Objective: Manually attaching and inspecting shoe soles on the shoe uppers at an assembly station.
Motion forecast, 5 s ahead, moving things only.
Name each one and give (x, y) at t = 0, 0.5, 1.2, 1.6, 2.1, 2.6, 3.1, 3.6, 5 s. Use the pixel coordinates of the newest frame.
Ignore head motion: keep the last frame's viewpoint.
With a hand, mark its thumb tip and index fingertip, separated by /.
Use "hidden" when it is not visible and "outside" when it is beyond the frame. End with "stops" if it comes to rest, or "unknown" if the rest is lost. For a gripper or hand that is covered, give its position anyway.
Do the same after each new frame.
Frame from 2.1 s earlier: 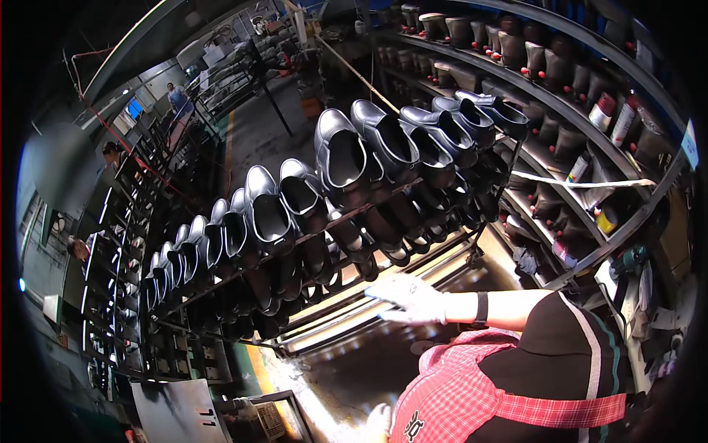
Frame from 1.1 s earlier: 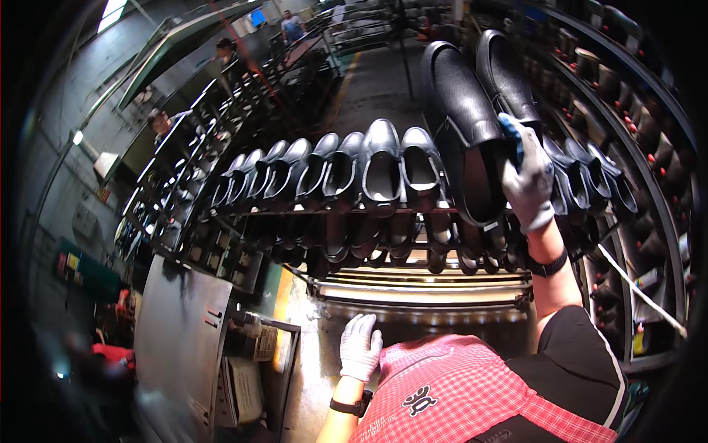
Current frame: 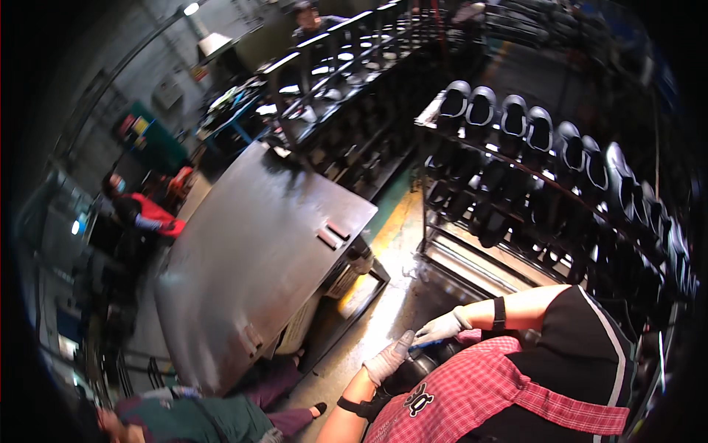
pair of black leather loafers: (420, 357) (372, 293) (294, 246) (248, 300) (252, 304) (250, 290) (236, 266) stops
pair of black leather loafers: (468, 104) (468, 104) (464, 96) (483, 104) (313, 149) (256, 241) (246, 229) stops
left hand: (412, 333)/(418, 341) (373, 264)/(389, 278) (285, 251)/(293, 257) (259, 300)/(259, 306) (269, 311)/(268, 315) (264, 295)/(264, 302) (250, 274)/(245, 270) (253, 336)/(250, 343) (259, 336)/(255, 346)
right hand: (411, 347)/(415, 348) (378, 278)/(376, 261) (459, 111)/(470, 96) (493, 124)/(502, 124) (336, 193)/(338, 169) (260, 257)/(265, 244) (302, 225)/(309, 216) (338, 228)/(353, 211) (340, 225)/(352, 213)

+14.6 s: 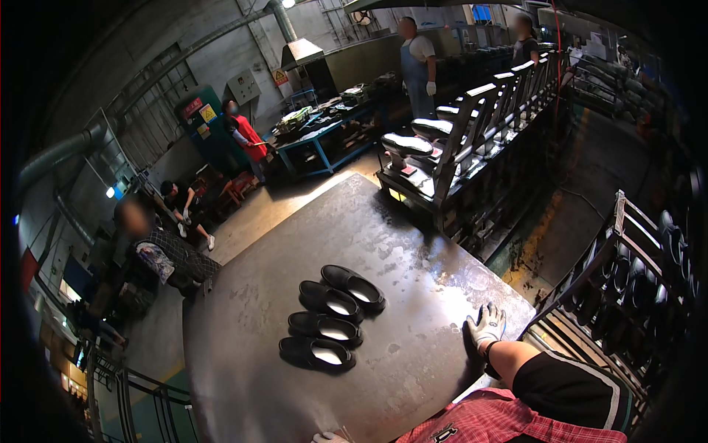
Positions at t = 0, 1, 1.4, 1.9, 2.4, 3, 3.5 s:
left hand: (332, 428)/(323, 437) (335, 427)/(324, 436) (332, 429)/(321, 436) (334, 429)/(323, 437) (334, 429)/(320, 435) (234, 387)/(227, 370) unknown

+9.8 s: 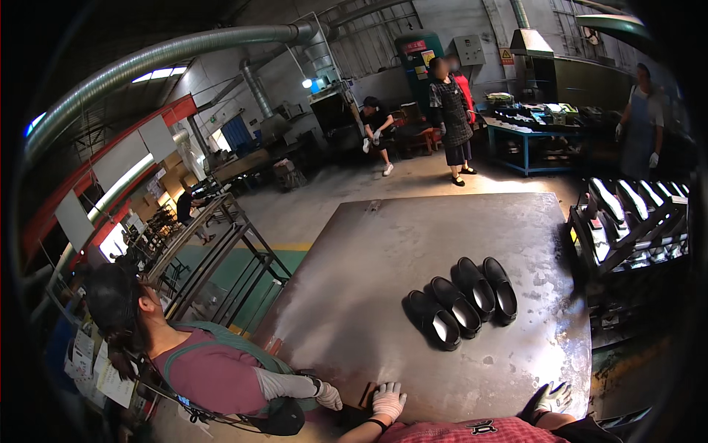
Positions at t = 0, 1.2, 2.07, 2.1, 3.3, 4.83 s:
left hand: (405, 397)/(397, 385) (435, 363)/(427, 354) (390, 390)/(383, 387) stops

